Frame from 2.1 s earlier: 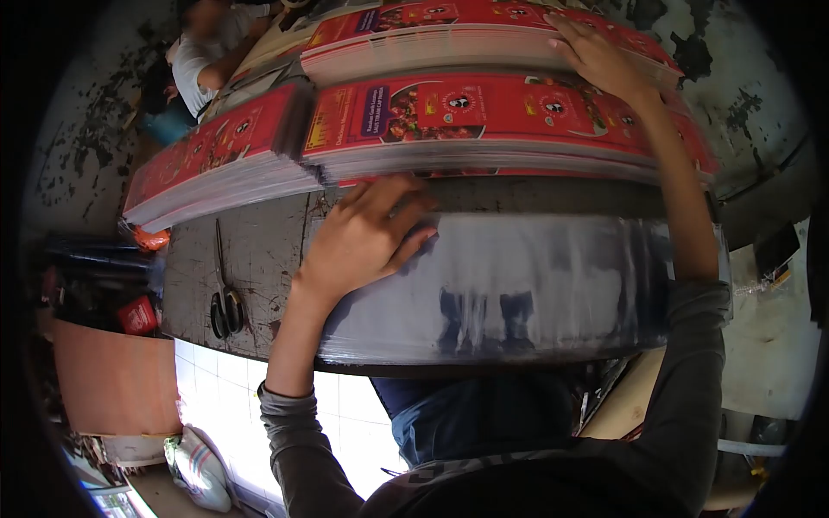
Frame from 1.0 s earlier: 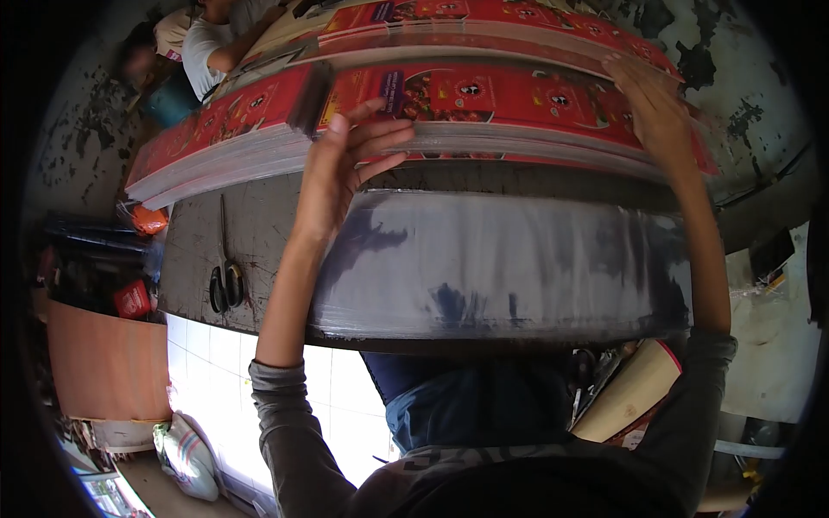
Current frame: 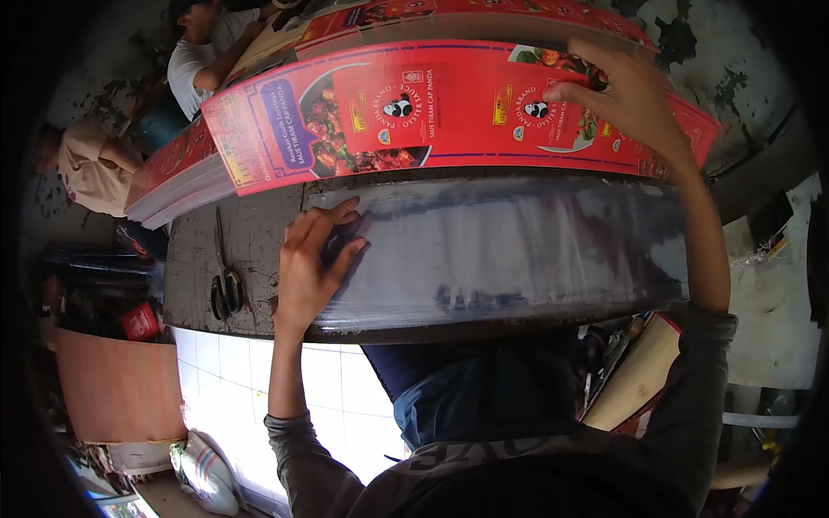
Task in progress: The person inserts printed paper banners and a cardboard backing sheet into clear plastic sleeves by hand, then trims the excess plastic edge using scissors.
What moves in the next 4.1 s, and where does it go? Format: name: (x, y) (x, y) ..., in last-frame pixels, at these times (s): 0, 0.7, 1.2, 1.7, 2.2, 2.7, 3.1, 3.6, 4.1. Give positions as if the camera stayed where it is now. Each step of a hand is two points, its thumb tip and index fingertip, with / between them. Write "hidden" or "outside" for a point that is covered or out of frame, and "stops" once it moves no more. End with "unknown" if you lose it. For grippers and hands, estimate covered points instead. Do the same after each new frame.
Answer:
red printed banner: (473, 106) (420, 113) (375, 169) (503, 164) (499, 164) (499, 165) (497, 177) (495, 207) (498, 204)
clear plastic sleeve: (503, 251) (512, 252) (503, 272) (502, 262) (487, 255) (486, 256) (486, 257) (482, 255) (497, 258)
left hand: (363, 246)/(352, 203) (352, 237)/(351, 221) (341, 249)/(324, 250) (314, 219)/(292, 215) (294, 222)/(282, 193) (290, 223)/(275, 203) (291, 223)/(281, 208) (291, 220)/(285, 208) (363, 228)/(337, 171)
right hand: (552, 95)/(578, 63) (419, 76)/(460, 52) (326, 140)/(376, 103) (569, 152)/(597, 139) (568, 151)/(589, 135) (572, 153)/(597, 139) (572, 162)/(599, 143) (575, 196)/(579, 161) (658, 230)/(662, 172)

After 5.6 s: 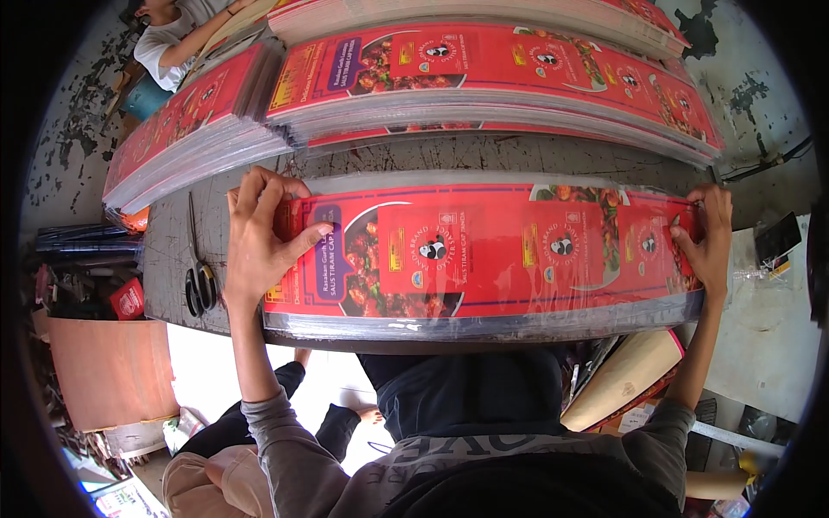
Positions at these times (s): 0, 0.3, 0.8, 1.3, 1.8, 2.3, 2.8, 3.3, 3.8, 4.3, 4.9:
red printed banner: (495, 249) (496, 255) (497, 254) (496, 255) (495, 258) (495, 261) (496, 259) (494, 260) (498, 261) (497, 261) (503, 341)
clear plastic sleeve: (492, 251) (493, 252) (495, 250) (493, 250) (492, 252) (492, 253) (493, 251) (491, 253) (496, 252) (494, 253) (503, 343)
left hand: (332, 233)/(299, 199) (333, 232)/(294, 200) (304, 216)/(282, 203) (298, 210)/(279, 205) (293, 206)/(278, 206) (295, 207)/(279, 206) (292, 208)/(276, 210) (289, 208)/(275, 206) (270, 226)/(259, 212) (196, 274)/(248, 216) (228, 367)/(247, 337)
right hand: (671, 227)/(695, 199) (670, 226)/(697, 204) (693, 219)/(708, 207) (690, 215)/(709, 215) (691, 211)/(708, 213) (698, 209)/(709, 212) (699, 207)/(710, 212) (706, 203)/(714, 209) (720, 223)/(725, 213) (726, 237)/(726, 216) (734, 312)/(739, 281)

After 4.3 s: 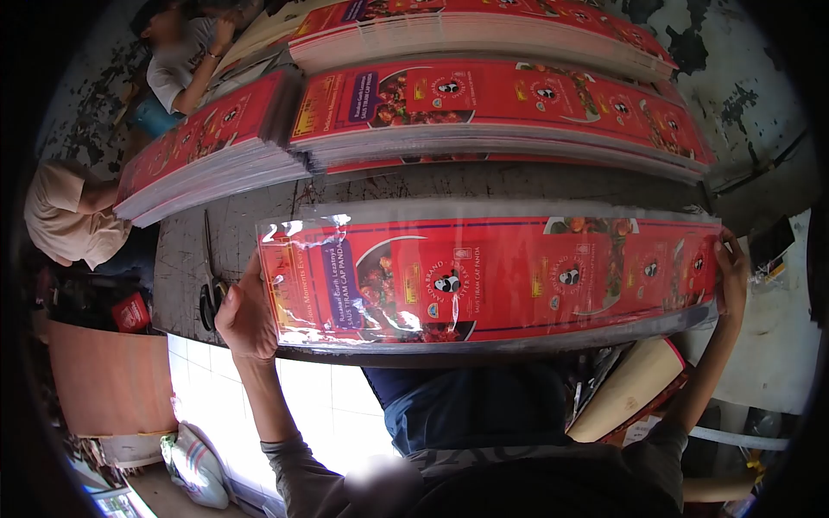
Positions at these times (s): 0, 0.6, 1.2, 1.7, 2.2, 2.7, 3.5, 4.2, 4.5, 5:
red printed banner: (503, 280) (509, 355) (515, 42) (488, 85) (494, 87) stops
clear plastic sleeve: (500, 272) (509, 356) (515, 39) (488, 84) (494, 85) stops
left hand: (223, 286)/(271, 235) (248, 377)/(269, 349) (214, 31)/(195, 13) (345, 140)/(324, 80) (359, 130)/(335, 80) (367, 130)/(359, 92) (365, 130)/(351, 96) stops
right hand: (716, 246)/(716, 226) (730, 316)/(733, 287) (744, 123)/(734, 116) (689, 132)/(691, 125) (692, 131)/(693, 125) (692, 122)/(692, 115) (558, 28)/(562, 7) (571, 18)/(585, 16) (565, 27)/(577, 19) (575, 18)/(585, 8)

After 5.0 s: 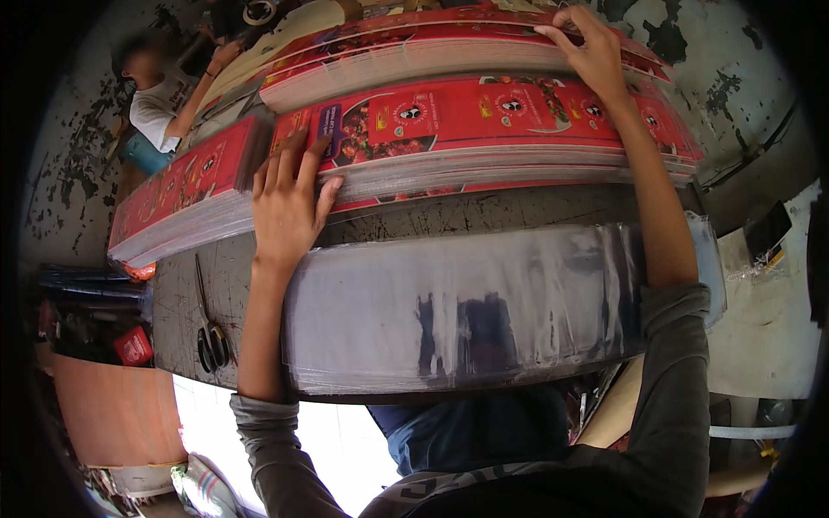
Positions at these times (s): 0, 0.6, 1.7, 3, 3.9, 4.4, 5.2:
red printed banner: (460, 22) (448, 13) (498, 309) (555, 221) (392, 178) (364, 119) (264, 215)
clear plastic sleeve: (482, 307) (482, 307) (482, 307) (482, 307) (482, 307) (495, 314) (493, 328)
right hand: (546, 29)/(556, 16) (550, 20)/(552, 8) (465, 430)/(476, 317) (662, 206)/(681, 191) (485, 109)/(547, 61) (451, 51)/(527, 44) (229, 176)/(265, 125)

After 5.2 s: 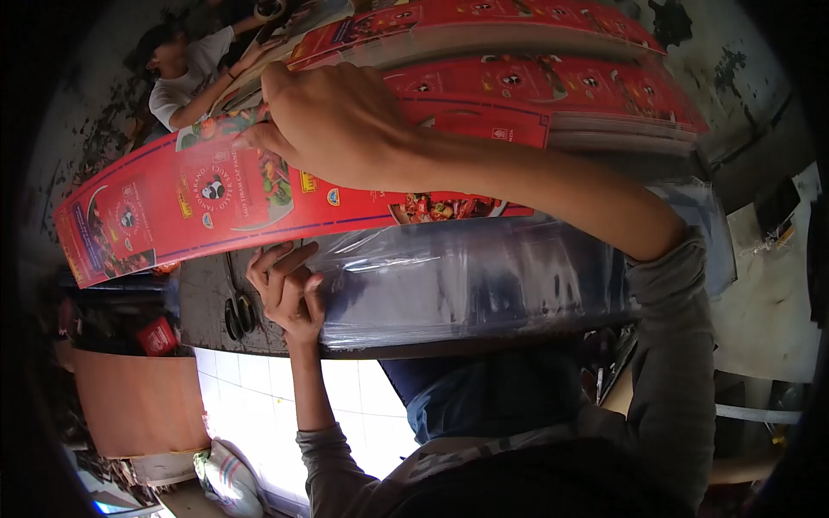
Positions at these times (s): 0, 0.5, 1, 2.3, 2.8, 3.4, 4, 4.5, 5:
red printed banner: (291, 181) (498, 171) (501, 174) (499, 174) (501, 183) (498, 215) (491, 217) stops
clear plastic sleeve: (499, 275) (495, 270) (485, 266) (462, 268) (462, 271) (470, 270) (498, 263) (497, 269) (497, 274)
left hand: (313, 268)/(308, 273) (308, 232)/(302, 237) (301, 228)/(300, 226) (302, 226)/(293, 210) (301, 226)/(293, 210) (304, 227)/(292, 198) (344, 239)/(332, 207) (347, 236)/(334, 195) (347, 237)/(334, 197)
right hand: (263, 143)/(293, 102) (580, 157)/(602, 147) (588, 164)/(607, 134) (597, 162)/(615, 136) (594, 165)/(603, 134) (578, 190)/(585, 168) (666, 213)/(670, 171) (661, 209)/(672, 168) (661, 208)/(672, 171)

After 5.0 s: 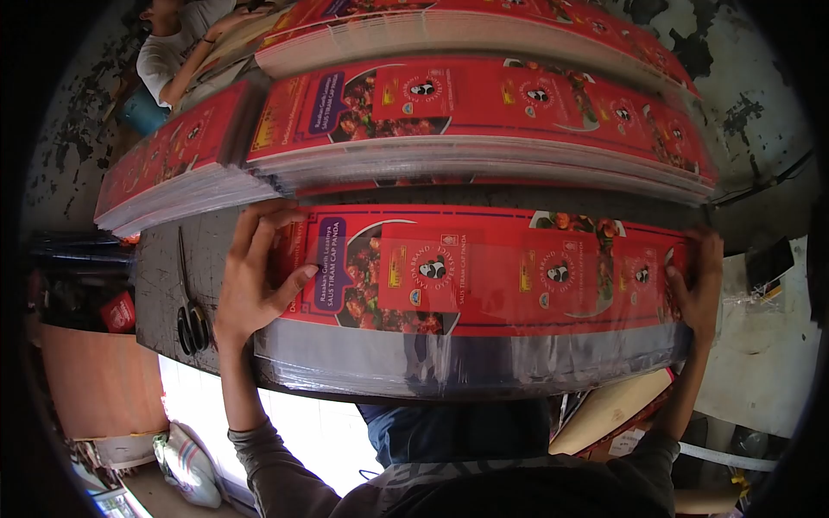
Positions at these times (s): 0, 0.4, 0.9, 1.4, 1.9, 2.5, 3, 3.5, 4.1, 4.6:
red printed banner: (492, 269) (491, 276) (491, 294) (490, 311) (490, 310) (490, 313) (491, 310) (492, 310) (490, 312) (505, 319)
clear plastic sleeve: (482, 313) (483, 315) (484, 314) (488, 313) (488, 314) (487, 317) (488, 314) (490, 312) (490, 313) (505, 319)
left hand: (313, 266)/(300, 215) (314, 266)/(298, 220) (310, 267)/(287, 212) (311, 265)/(296, 234) (303, 257)/(291, 244) (299, 255)/(288, 245) (296, 255)/(284, 244) (295, 245)/(287, 240) (295, 240)/(290, 239) (282, 237)/(276, 241)
right hand: (670, 268)/(689, 231) (670, 269)/(691, 236) (669, 270)/(693, 249) (667, 271)/(693, 258) (659, 297)/(685, 263) (634, 317)/(665, 257) (685, 288)/(705, 282) (693, 279)/(704, 275) (693, 271)/(704, 270) (701, 276)/(709, 277)

